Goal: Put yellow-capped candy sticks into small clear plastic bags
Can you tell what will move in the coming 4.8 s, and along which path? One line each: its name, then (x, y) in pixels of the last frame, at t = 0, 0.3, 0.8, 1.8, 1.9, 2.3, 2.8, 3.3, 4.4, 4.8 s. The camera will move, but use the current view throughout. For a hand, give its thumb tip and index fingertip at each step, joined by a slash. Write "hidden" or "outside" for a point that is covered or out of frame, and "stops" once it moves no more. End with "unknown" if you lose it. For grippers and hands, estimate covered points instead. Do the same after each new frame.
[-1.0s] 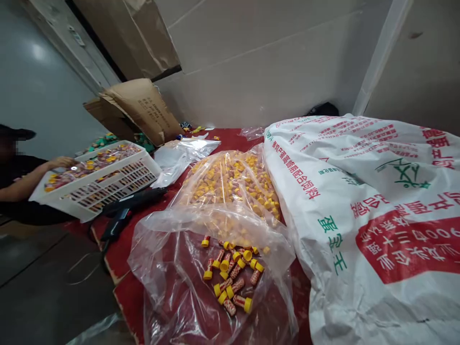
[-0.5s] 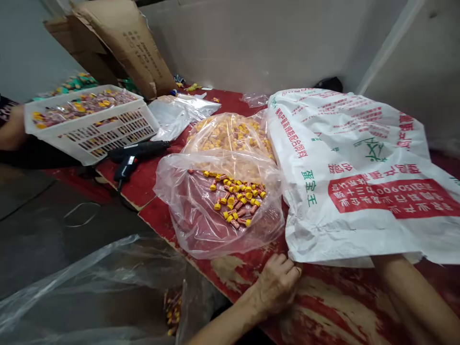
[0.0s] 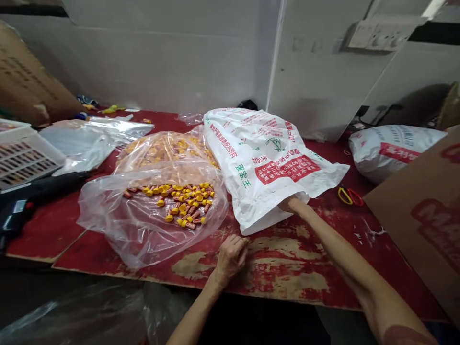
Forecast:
white woven sack with red and green print: (266, 163) (266, 163) (264, 166) (269, 168) (269, 168) (269, 168) (269, 168) (266, 161) (270, 150) (269, 156)
yellow-capped candy stick: hidden hidden hidden (189, 229) (191, 227) (252, 255) (268, 266) (275, 216) (272, 205) (283, 215)
small clear plastic bag: hidden hidden hidden hidden (284, 218) (265, 262) (269, 268) hidden hidden hidden
left hand: (244, 245)/(249, 246) (243, 253)/(248, 247) (243, 234)/(240, 217) (187, 229)/(189, 224) (190, 229)/(188, 225) (250, 255)/(244, 247) (266, 267)/(270, 259) (248, 217)/(246, 203) (233, 194)/(236, 186) (236, 218)/(235, 207)

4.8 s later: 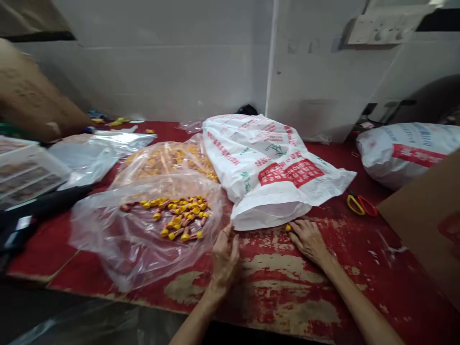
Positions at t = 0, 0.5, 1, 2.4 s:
small clear plastic bag: hidden hidden (276, 233) (282, 246)
left hand: (236, 235)/(235, 221) (188, 231)/(188, 234) unknown
right hand: (296, 232)/(293, 224) (279, 198)/(278, 192) (280, 244)/(278, 231) (284, 229)/(281, 224)

